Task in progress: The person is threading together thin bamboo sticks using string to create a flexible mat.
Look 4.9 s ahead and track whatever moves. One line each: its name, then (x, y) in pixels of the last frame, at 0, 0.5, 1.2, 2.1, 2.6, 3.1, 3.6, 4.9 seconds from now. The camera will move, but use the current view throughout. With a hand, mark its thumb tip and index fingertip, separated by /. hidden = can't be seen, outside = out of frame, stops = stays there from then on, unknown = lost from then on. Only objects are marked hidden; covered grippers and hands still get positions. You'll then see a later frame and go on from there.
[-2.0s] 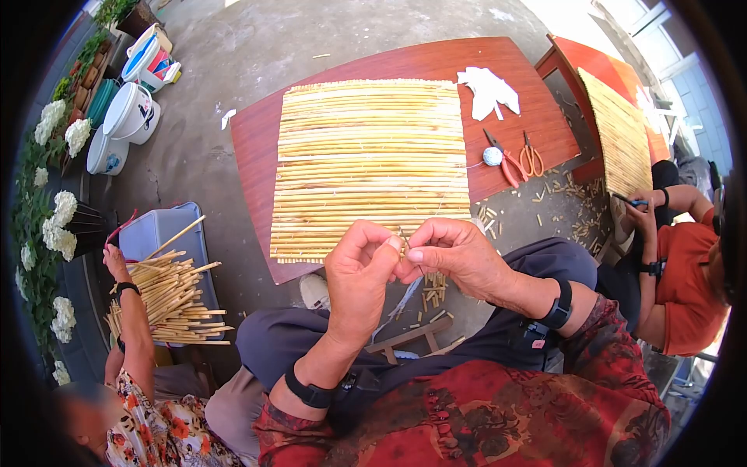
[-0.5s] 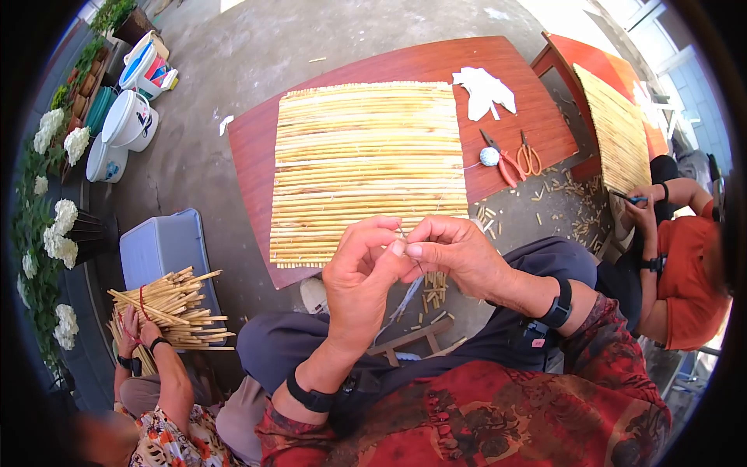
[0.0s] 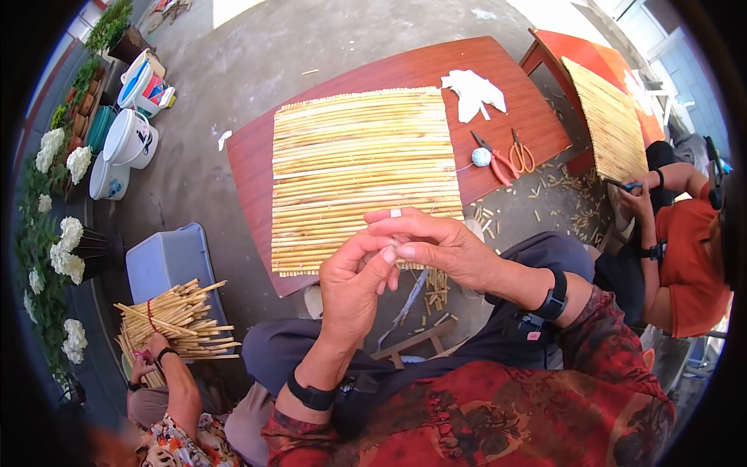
metal sewing needle: (394, 242) hidden hidden (383, 236) (381, 233) stops
length of pale blue string: (394, 250) (403, 245) (395, 247) (380, 247) stops
left hand: (390, 251)/(395, 243) (396, 243)/(404, 233) (383, 235)/(391, 226) (371, 242)/(373, 235) (361, 242)/(360, 238) (370, 245)/(366, 246) (364, 243)/(366, 246) (365, 240)/(366, 242)
right hand: (402, 247)/(376, 231) (403, 225)/(402, 229) (396, 229)/(384, 233) (393, 247)/(387, 251) stops

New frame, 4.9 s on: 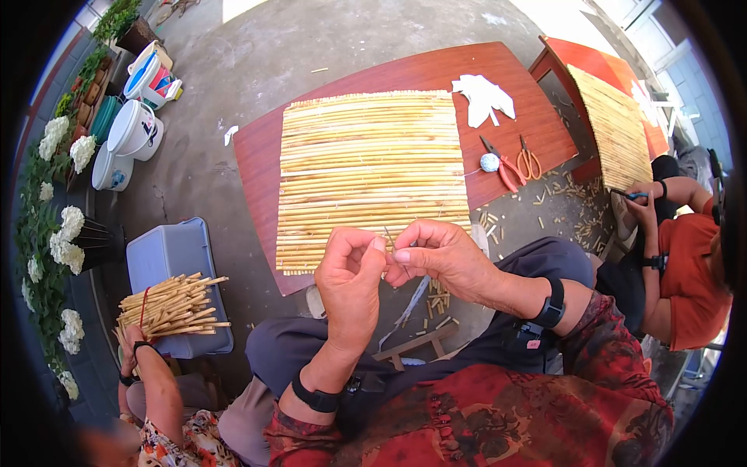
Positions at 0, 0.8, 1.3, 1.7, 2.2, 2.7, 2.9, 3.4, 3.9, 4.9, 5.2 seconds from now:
metal sewing needle: (390, 237) (390, 240) (390, 238) (389, 240) (390, 238) (390, 240) (391, 242) (400, 239) (408, 228) (554, 107) (564, 114)
length of pale blue string: (389, 248) (389, 249) (389, 249) (388, 251) (389, 250) (390, 246) (391, 245) (402, 245) (406, 244) (471, 200) (484, 186)
left hand: (378, 242)/(379, 244) (380, 242)/(381, 245) (379, 243)/(380, 246) (378, 243)/(380, 245) (383, 240)/(383, 240) (384, 240)/(384, 240) (385, 241)/(386, 239) (399, 250)/(405, 245) (416, 264)/(412, 256) (389, 286)/(386, 282) (364, 291)/(360, 289)
right hand: (402, 253)/(396, 253) (402, 255)/(396, 256) (403, 253)/(395, 252) (401, 254)/(396, 254) (404, 253)/(398, 253) (402, 254)/(398, 255) (402, 255)/(398, 256) (411, 240)/(405, 234) (418, 218)/(420, 221) (563, 100)/(555, 99) (568, 105)/(560, 104)

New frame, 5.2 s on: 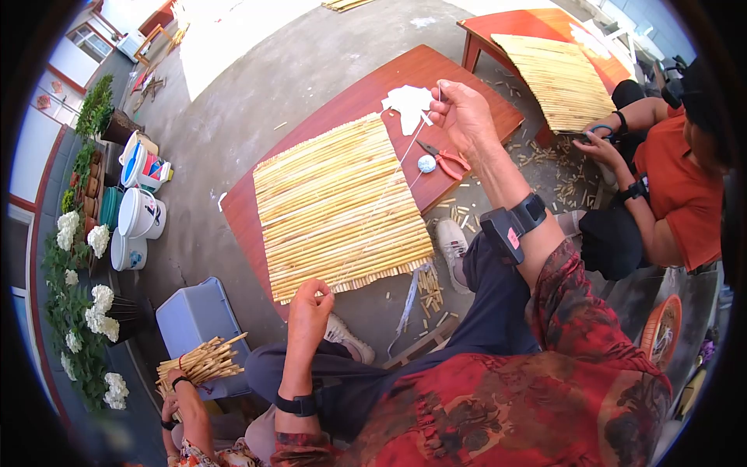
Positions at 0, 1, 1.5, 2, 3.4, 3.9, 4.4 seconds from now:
small ball of pale blue string: (427, 163) (411, 183) (409, 171) (410, 188) (500, 294) (525, 297) (507, 361)
length of pale blue string: (385, 187) (344, 309) (330, 312) (288, 321) (467, 310) (440, 332) (351, 372)
left hand: (328, 299)/(324, 298) (315, 357)/(310, 340) (308, 359)/(303, 344) (264, 369)/(254, 354) (463, 341)/(468, 329) (374, 379)/(386, 375) (162, 403)/(174, 395)
right hand: (440, 84)/(434, 87) (412, 190)/(413, 172) (416, 178)/(424, 158) (411, 190)/(412, 171) (484, 295)/(482, 249) (532, 265)/(503, 245) (501, 302)/(470, 316)

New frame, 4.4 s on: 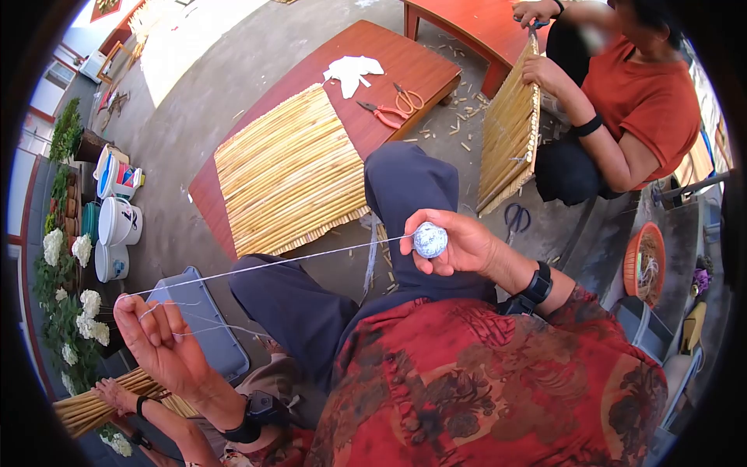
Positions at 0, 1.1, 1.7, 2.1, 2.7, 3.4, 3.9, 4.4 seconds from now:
small ball of pale blue string: (430, 239) (527, 232) (566, 242) (583, 238) (645, 276) (631, 276) stops
metal sewing needle: hidden hidden hidden hidden hidden hidden (291, 245) (386, 177)
length of pale blue string: (274, 264) (352, 278) (378, 295) (417, 281) (428, 284) (316, 314) (269, 253) (297, 219)
left hand: (116, 316)/(125, 305) (98, 312)/(91, 302) (125, 330)/(109, 320) (128, 263)/(124, 256) (164, 246)/(167, 231) (260, 240)/(275, 232) (240, 253)/(254, 242) (216, 237)/(228, 228)
right hand: (433, 206)/(404, 225) (524, 217)/(514, 221) (568, 230)/(564, 233) (582, 227)/(577, 230) (645, 275)/(643, 276) (333, 247)/(317, 232) (297, 243)/(295, 251) (394, 172)/(385, 186)

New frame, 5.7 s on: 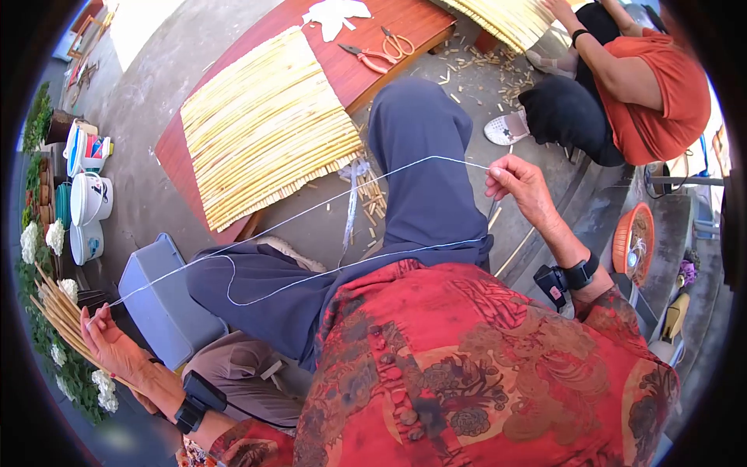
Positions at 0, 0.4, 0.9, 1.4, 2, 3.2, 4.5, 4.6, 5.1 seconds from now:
metal sewing needle: (486, 168) (462, 224) hidden hidden hidden hidden hidden hidden hidden
length of pale blue string: (303, 212) (325, 219) (262, 241) (265, 243) (230, 248) (409, 208) (505, 172) (507, 170) (484, 176)
left hand: (90, 329)/(86, 313) (141, 315)/(143, 307) (92, 324)/(95, 309) (64, 345)/(68, 312) (47, 354)/(44, 317) (218, 328)/(226, 324) (388, 236)/(394, 223) (396, 232)/(399, 216) (339, 250)/(340, 246)
right hand: (482, 174)/(477, 181) (477, 234)/(476, 231) (468, 221)/(466, 221) (448, 246)/(445, 242) (451, 215)/(452, 214) (631, 115)/(623, 108) (644, 106)/(637, 98) (645, 104)/(637, 97) (647, 92)/(640, 88)

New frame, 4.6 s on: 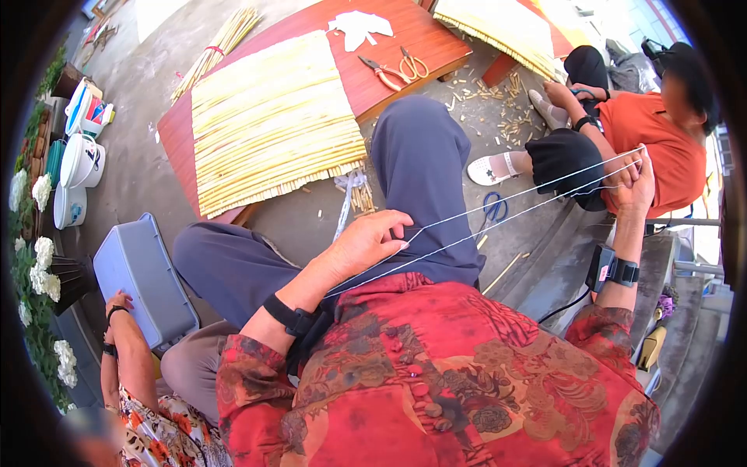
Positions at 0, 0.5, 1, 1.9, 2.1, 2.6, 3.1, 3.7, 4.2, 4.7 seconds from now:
metal sewing needle: hidden hidden hidden (529, 65) (424, 123) (385, 127) (480, 160) (502, 183) (469, 224) (450, 192)
length of pale blue string: (514, 196) (494, 198) (386, 241) (447, 194) (435, 209) (404, 174) (440, 194) (440, 198) (439, 196) (437, 202)
left hand: (402, 242)/(408, 226) (343, 250)/(346, 246) (200, 337)/(197, 331) (233, 292)/(229, 270) (393, 164)/(389, 110) (378, 154)/(399, 166) (397, 198)/(401, 207) (371, 200)/(375, 208) (398, 162)/(404, 163) (426, 174)/(438, 185)
right hand: (643, 151)/(637, 144) (646, 140)/(641, 136) (635, 107)/(632, 106) (522, 67)/(510, 79) (443, 112)/(435, 122) (400, 113)/(397, 117) (475, 165)/(469, 161) (498, 185)/(497, 188) (472, 239)/(472, 229) (460, 196)/(458, 191)

